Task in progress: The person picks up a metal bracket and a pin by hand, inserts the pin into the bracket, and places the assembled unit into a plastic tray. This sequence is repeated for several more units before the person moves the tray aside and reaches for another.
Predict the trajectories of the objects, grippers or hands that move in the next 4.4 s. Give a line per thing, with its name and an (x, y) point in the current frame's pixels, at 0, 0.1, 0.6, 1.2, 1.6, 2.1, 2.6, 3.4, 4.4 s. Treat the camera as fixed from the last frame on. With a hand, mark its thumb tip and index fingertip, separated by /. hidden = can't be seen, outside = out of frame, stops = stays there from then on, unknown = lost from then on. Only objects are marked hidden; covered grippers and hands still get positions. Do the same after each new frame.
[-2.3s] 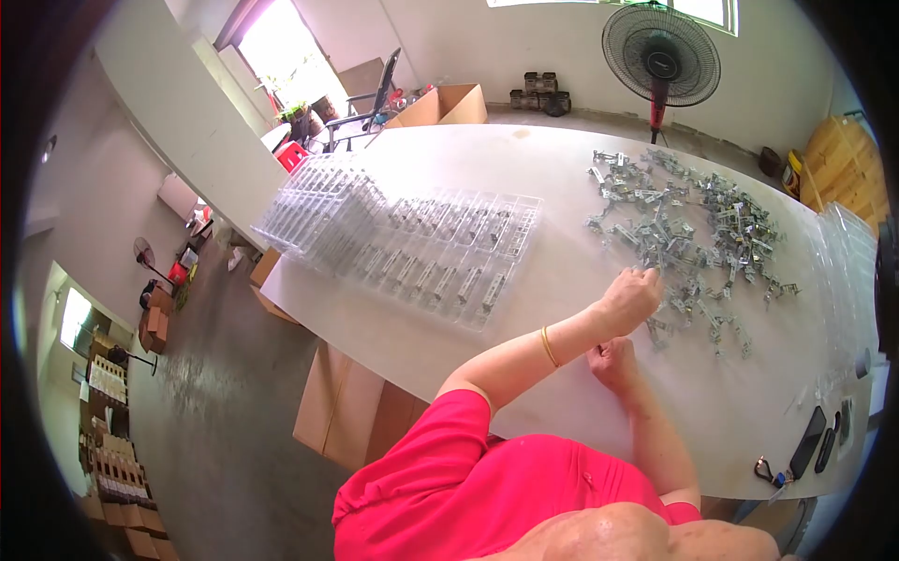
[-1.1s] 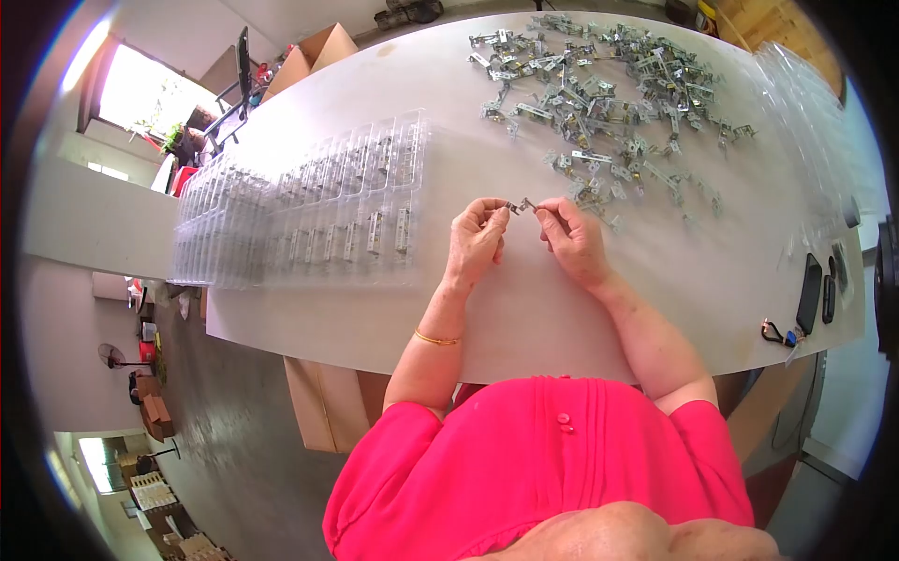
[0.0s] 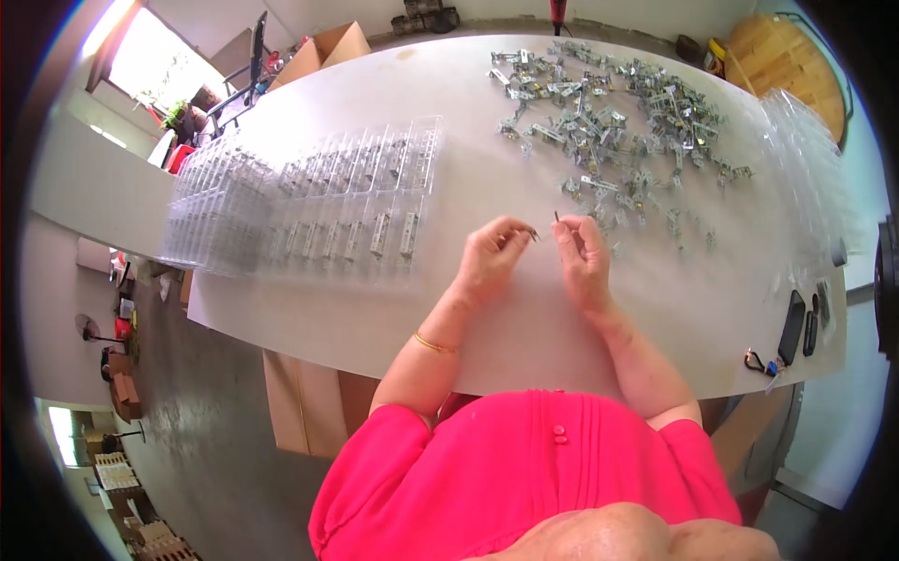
metal bracket: (532, 233) (526, 223) (523, 222) (531, 237) (536, 252) (529, 239) (530, 227) (524, 228) (529, 247)
thin metal pin: (556, 217) (554, 218) (540, 227) (535, 227) (546, 232) (541, 235) (563, 217) (537, 232) (545, 227)
left hand: (530, 241)/(529, 234) (516, 228)/(518, 227) (511, 222)/(514, 220) (519, 238)/(520, 235) (526, 250)/(527, 251) (517, 235)/(517, 240) (500, 219)/(524, 207) (517, 227)/(529, 241) (536, 252)/(527, 254)
right hand: (558, 229)/(558, 230) (555, 228)/(554, 231) (544, 236)/(545, 242) (548, 237)/(536, 236) (547, 235)/(541, 241) (545, 241)/(544, 240) (572, 219)/(564, 221) (542, 240)/(540, 237) (550, 235)/(552, 233)

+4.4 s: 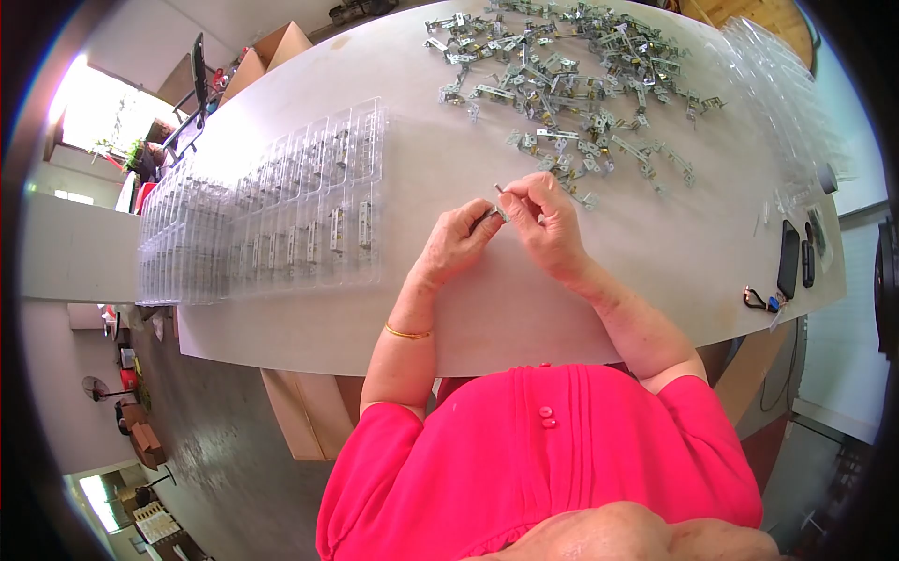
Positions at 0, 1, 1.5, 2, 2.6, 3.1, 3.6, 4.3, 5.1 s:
metal bracket: (490, 215) (476, 198) (493, 211) (492, 207) (501, 205) (488, 180) (496, 186) (466, 193) (463, 191)
thin metal pin: (500, 191) (495, 195) (492, 193) (504, 186) (512, 177) (497, 193) (498, 203) (489, 205) (490, 200)
left hand: (498, 218)/(490, 222) (470, 196)/(481, 212) (491, 216)/(485, 222) (495, 214)/(487, 216) (486, 220)/(498, 214) (485, 209)/(482, 186) (493, 216)/(484, 190) (461, 200)/(457, 202) (459, 199)/(450, 200)
right hand: (507, 198)/(509, 195) (502, 203)/(505, 204) (508, 195)/(500, 201) (509, 193)/(506, 192) (517, 183)/(513, 183) (508, 199)/(504, 193) (504, 208)/(506, 205) stops

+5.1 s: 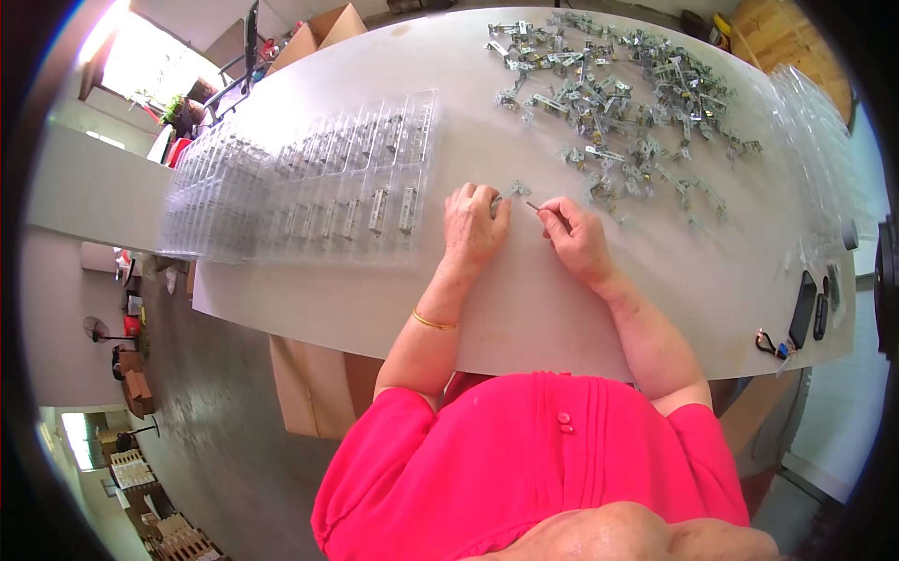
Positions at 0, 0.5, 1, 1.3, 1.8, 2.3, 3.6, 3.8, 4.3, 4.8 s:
metal bracket: (508, 194) (464, 146) (418, 122) hidden hidden hidden hidden hidden hidden hidden
metal bracket: hidden hidden hidden hidden hidden hidden (593, 177) (543, 172) (519, 223) (526, 194)
thin metal pin: (534, 206) (535, 204) (534, 206) (534, 206) (535, 207) hidden (523, 224) (529, 224) (558, 187) (557, 186)
left hand: (503, 201)/(494, 200) (469, 156)/(461, 163) (416, 129)/(406, 130) (419, 127)/(407, 131) (421, 127)/(407, 129) (593, 191)/(576, 168) (582, 175)/(566, 164) (519, 179)/(505, 175) (504, 220)/(485, 221) (526, 208)/(515, 207)
right hand: (543, 213)/(543, 214) (544, 212)/(544, 214) (544, 213)/(544, 216) (544, 214)/(544, 215) (544, 215)/(545, 215) (537, 230)/(536, 228) (537, 229)/(540, 228) (540, 230)/(542, 231) (564, 196)/(561, 203) (563, 196)/(559, 198)

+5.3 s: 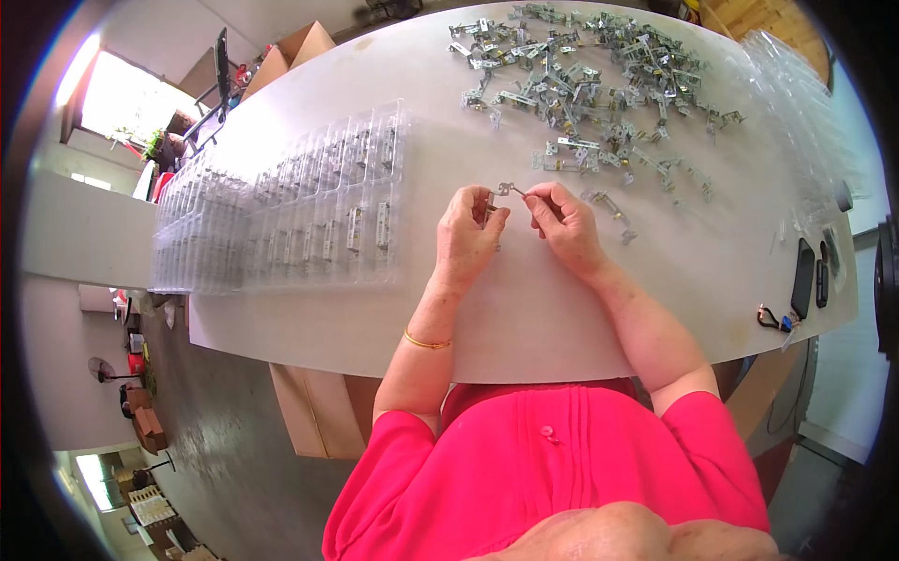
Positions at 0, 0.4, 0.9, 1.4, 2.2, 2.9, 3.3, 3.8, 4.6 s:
metal bracket: (494, 201) (495, 200) (505, 213) (494, 191) (500, 200) (515, 212) (514, 204) (505, 195) (501, 200)
thin metal pin: (520, 192) (520, 194) (517, 197) (520, 190) (516, 194) (541, 180) (528, 192) (534, 183) (513, 200)
left hand: (503, 211)/(488, 199) (503, 213)/(491, 194) (508, 219)/(509, 201) (498, 203)/(489, 191) (501, 212)/(497, 194) (513, 226)/(513, 207) (512, 216)/(506, 200) (487, 197)/(500, 182) (494, 200)/(497, 218)
right hand: (529, 202)/(528, 201) (527, 204)/(527, 202) (525, 207)/(526, 203) (528, 200)/(529, 206) (532, 199)/(523, 203) (544, 187)/(536, 192) (531, 202)/(530, 203) (542, 189)/(535, 194) (519, 209)/(520, 210)

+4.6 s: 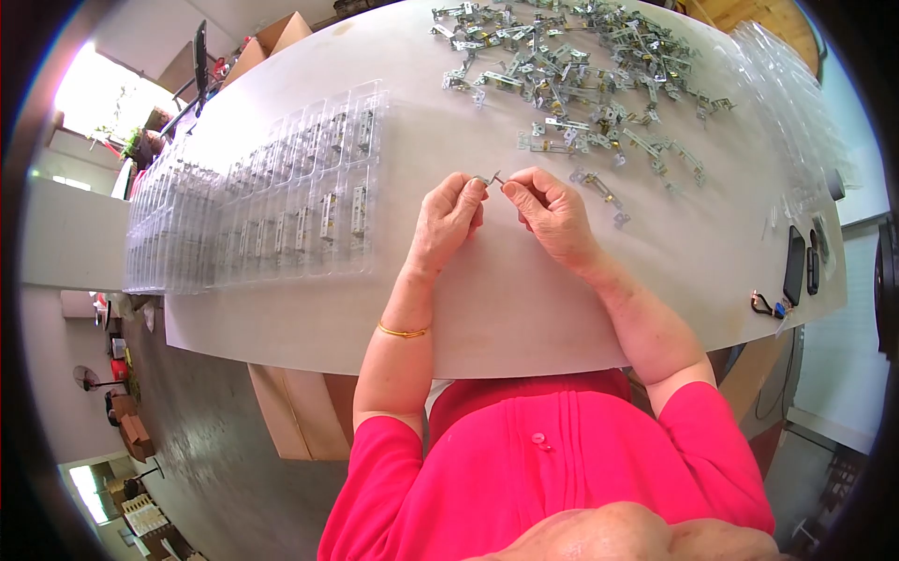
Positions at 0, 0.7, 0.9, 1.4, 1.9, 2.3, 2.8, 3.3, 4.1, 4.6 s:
metal bracket: (486, 181) (501, 198) (483, 177) (487, 178) (506, 195) (506, 201) (495, 191) (498, 165) (501, 172) (478, 176)
thin metal pin: (500, 181) (510, 174) (513, 166) (504, 178) (498, 177) (502, 179) (513, 167) (526, 151) (506, 183) (506, 180)
left hand: (479, 181)/(482, 201) (502, 198)/(491, 207) (473, 176)/(481, 199) (474, 177)/(483, 199) (497, 198)/(484, 209) (509, 208)/(494, 209) (495, 198)/(488, 193) (487, 190)/(486, 185) (494, 195)/(485, 181) (471, 185)/(461, 187)
right hand: (507, 189)/(507, 192) (513, 184)/(513, 179) (519, 175)/(517, 178) (509, 186)/(508, 186) (519, 180)/(506, 178) (509, 187)/(502, 185) (520, 175)/(512, 176) (535, 162)/(530, 155) (513, 189)/(515, 188) (514, 189)/(513, 190)

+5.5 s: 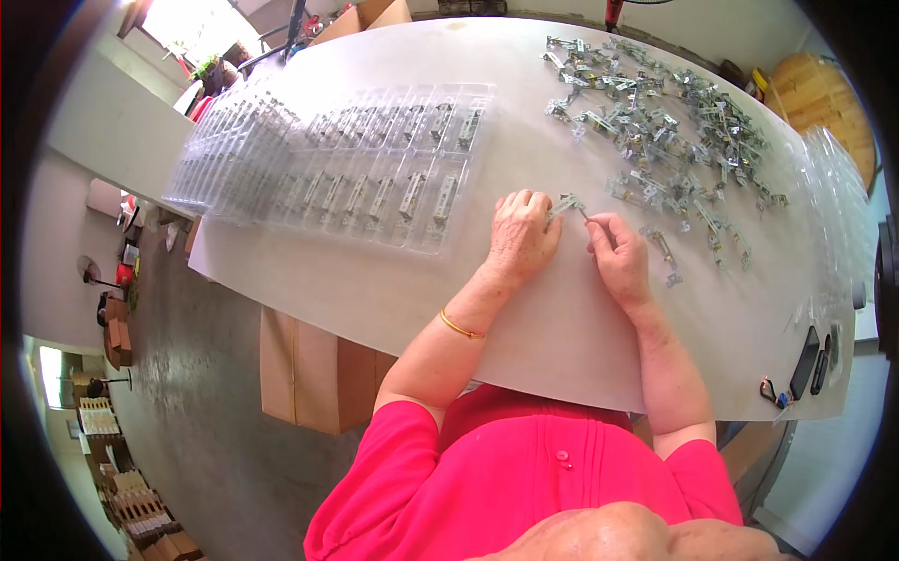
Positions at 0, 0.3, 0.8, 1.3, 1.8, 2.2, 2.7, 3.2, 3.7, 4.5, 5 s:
clear plastic tray: (839, 203) (839, 203) (839, 203) (839, 203) (849, 218) (844, 208) (842, 176) (650, 39) (397, 111) (364, 158) (366, 158)
left hand: (558, 219)/(547, 208) (562, 206)/(553, 202) (576, 220)/(574, 220) (594, 246)/(591, 254) (615, 277)/(608, 281) (613, 272)/(608, 276) (617, 267)/(610, 272) (617, 267)/(612, 267) (634, 263)/(647, 243) (625, 254)/(609, 261) (617, 276)/(601, 269)
right hand: (592, 226)/(591, 226) (591, 226)/(589, 223) (585, 231)/(577, 228) (664, 184)/(660, 184) (854, 228)/(860, 224) (856, 246)/(861, 246) (868, 207)/(871, 210) (760, 117)/(758, 89) (391, 187)/(379, 168) (367, 238)/(354, 223) (367, 242)/(354, 227)

